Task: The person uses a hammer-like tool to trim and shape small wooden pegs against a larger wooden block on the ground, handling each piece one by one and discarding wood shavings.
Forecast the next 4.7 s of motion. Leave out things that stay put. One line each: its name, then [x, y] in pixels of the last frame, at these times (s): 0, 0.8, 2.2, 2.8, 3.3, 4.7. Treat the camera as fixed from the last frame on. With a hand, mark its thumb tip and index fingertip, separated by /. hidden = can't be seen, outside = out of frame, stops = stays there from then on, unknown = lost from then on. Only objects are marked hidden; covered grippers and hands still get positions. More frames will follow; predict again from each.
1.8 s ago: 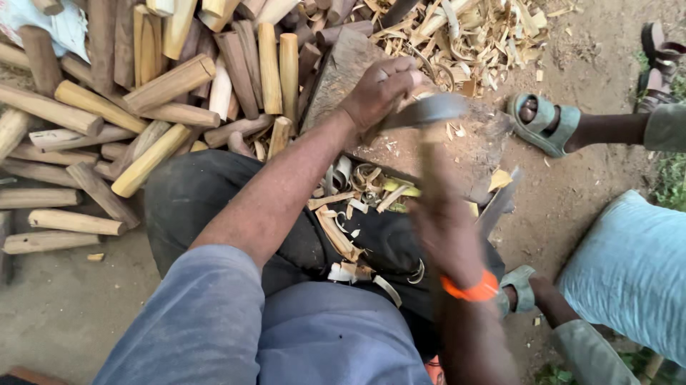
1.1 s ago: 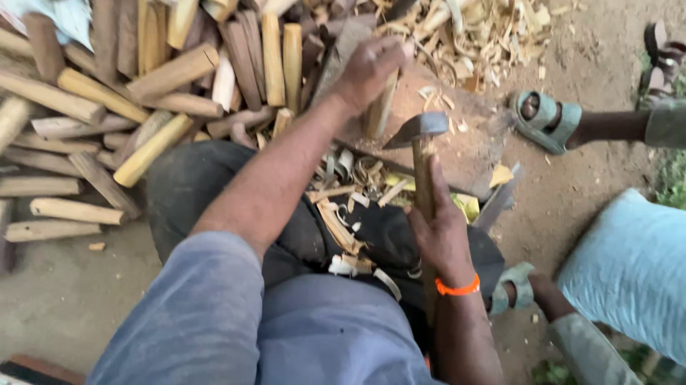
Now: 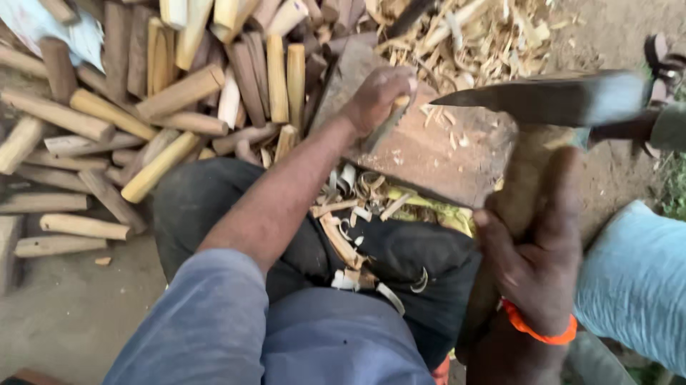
adze with metal head and wooden handle: [527, 176] [421, 174] [412, 178] [424, 175] [424, 189] [454, 171]
left hand: [408, 83]/[403, 100] [405, 84]/[398, 99] [411, 86]/[402, 97] [403, 83]/[397, 97] [398, 62]/[405, 71] [397, 81]/[399, 80]
right hand: [470, 216]/[539, 151] [409, 207]/[436, 146] [400, 211]/[426, 151] [406, 210]/[432, 152] [409, 216]/[435, 164] [430, 209]/[464, 150]

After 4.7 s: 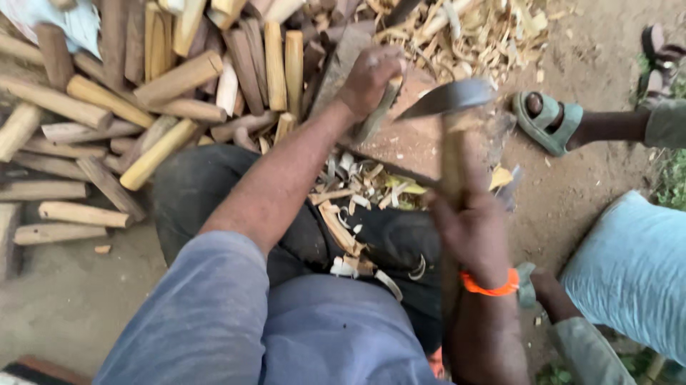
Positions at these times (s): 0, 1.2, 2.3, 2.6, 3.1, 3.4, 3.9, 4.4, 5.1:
adze with metal head and wooden handle: [454, 158] [438, 172] [471, 154] [418, 165] [408, 170] [422, 172] [415, 165] [414, 170] [409, 170]
left hand: [398, 67]/[400, 67] [408, 71]/[409, 85] [403, 68]/[400, 70] [406, 70]/[403, 74] [404, 64]/[391, 79] [387, 41]/[392, 69] [400, 64]/[393, 82] [403, 69]/[391, 86] [396, 62]/[394, 78]
right hand: [430, 197]/[465, 136] [424, 207]/[452, 145] [446, 194]/[490, 131] [408, 198]/[424, 137] [405, 199]/[418, 148] [412, 201]/[438, 147] [401, 198]/[425, 132] [402, 200]/[422, 143] [404, 197]/[428, 144]

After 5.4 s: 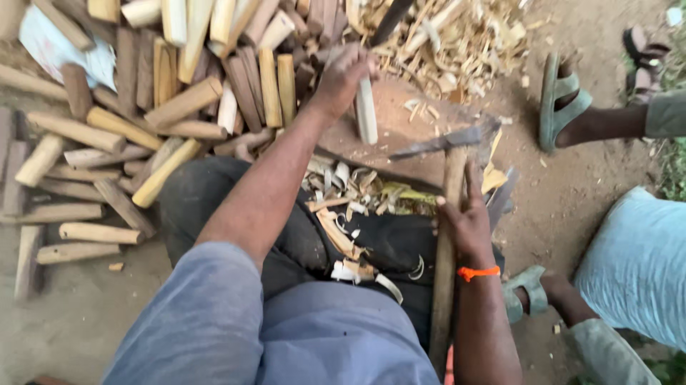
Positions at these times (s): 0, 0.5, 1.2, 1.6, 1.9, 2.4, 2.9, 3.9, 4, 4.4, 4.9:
adze with metal head and wooden handle: [453, 187] [486, 252] [486, 252] [470, 178] [458, 169] [464, 168] [452, 178] [478, 136] [462, 140] [479, 133] [482, 133]
short faceted wooden peg: [366, 108] [363, 132] [377, 113] [376, 114] [374, 115] [386, 107] [368, 119] [370, 116] [368, 120] stops
left hand: [370, 62]/[373, 66] [376, 99]/[363, 87] [377, 67]/[389, 77] [386, 63]/[392, 70] [394, 72]/[387, 73] [402, 127]/[391, 92] [387, 112]/[378, 85] [387, 90]/[385, 96] [385, 90]/[383, 97] [385, 95]/[383, 102] [386, 97]/[381, 103]
right hand: [437, 201]/[469, 157] [497, 299]/[522, 277] [472, 207]/[505, 178] [445, 207]/[481, 162] [431, 206]/[454, 158] [435, 207]/[460, 158] [429, 212]/[461, 161] [449, 199]/[508, 135] [442, 195]/[495, 128] [454, 194]/[524, 125] [464, 197]/[536, 132]

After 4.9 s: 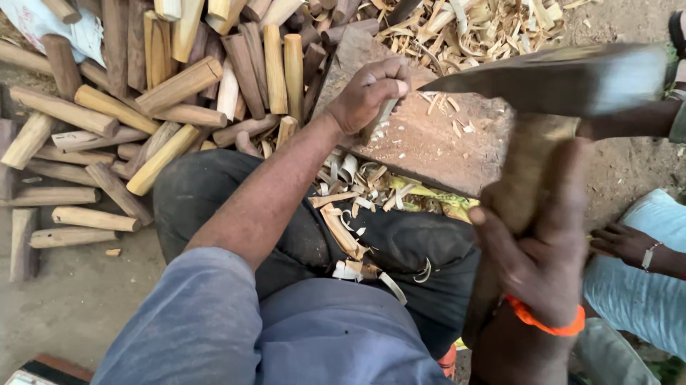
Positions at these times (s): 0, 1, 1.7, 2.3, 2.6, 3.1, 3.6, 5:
adze with metal head and wooden handle: [527, 171] [530, 178] [405, 175] [422, 180] [422, 180] [429, 174] [434, 161] [496, 162]
short faceted wooden peg: [379, 115] [377, 111] [373, 112] [377, 99] [374, 104] [380, 111] [382, 114] [372, 105]
left hand: [402, 86]/[395, 92] [396, 75]/[394, 82] [394, 78]/[395, 85] [391, 54]/[393, 58] [401, 62]/[397, 57] [404, 74]/[402, 76] [402, 78]/[400, 88] [382, 66]/[387, 84]
right hand: [482, 216]/[577, 152] [483, 222]/[582, 158] [395, 212]/[414, 152] [411, 209]/[432, 152] [411, 212]/[434, 157] [415, 212]/[441, 150] [430, 198]/[479, 130] [456, 201]/[543, 137]

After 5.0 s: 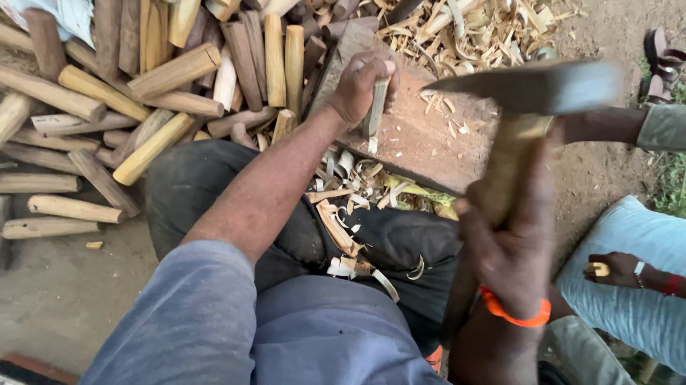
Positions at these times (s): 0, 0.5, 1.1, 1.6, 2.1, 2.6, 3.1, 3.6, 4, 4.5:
adze with metal head and wooden handle: [508, 169] [471, 164] [429, 171] [421, 185] [449, 175] [491, 173] [514, 176] [487, 173] [520, 185] [517, 177]
short faceted wooden peg: [375, 105] [375, 101] [378, 109] [378, 109] [381, 112] [382, 120] [384, 113] [381, 119] [385, 116] [378, 116]
left hand: [387, 67]/[391, 85] [387, 57]/[392, 76] [406, 77]/[400, 83] [403, 62]/[398, 72] [400, 70]/[407, 81] [405, 82]/[406, 94] [406, 80]/[406, 91] [407, 82]/[404, 94] [405, 81]/[407, 93] [399, 81]/[403, 94]
right hand: [466, 206]/[555, 147] [437, 202]/[494, 138] [415, 210]/[443, 150] [407, 211]/[434, 158] [428, 216]/[465, 156] [454, 215]/[519, 149] [470, 213]/[549, 148] [449, 209]/[522, 144] [472, 214]/[555, 149] [468, 214]/[556, 154]

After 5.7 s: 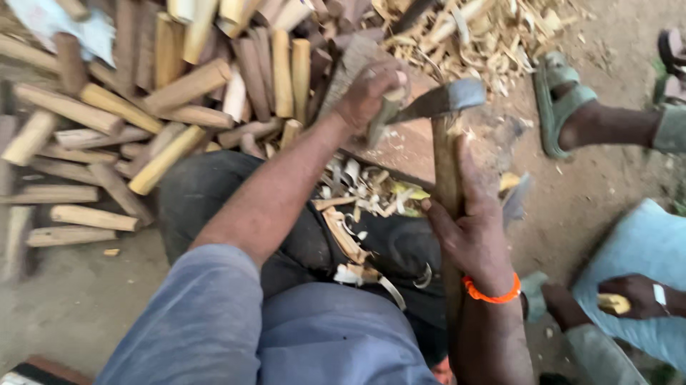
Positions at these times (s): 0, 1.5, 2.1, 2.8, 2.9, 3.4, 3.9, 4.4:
adze with metal head and wooden handle: [448, 163] [420, 183] [482, 174] [492, 169] [457, 163] [461, 164] [448, 171] [461, 161]
right hand: [430, 203]/[463, 137] [408, 215]/[432, 162] [449, 211]/[505, 145] [462, 213]/[523, 144] [435, 202]/[476, 136] [438, 202]/[479, 137] [427, 201]/[458, 141] [439, 200]/[485, 141]

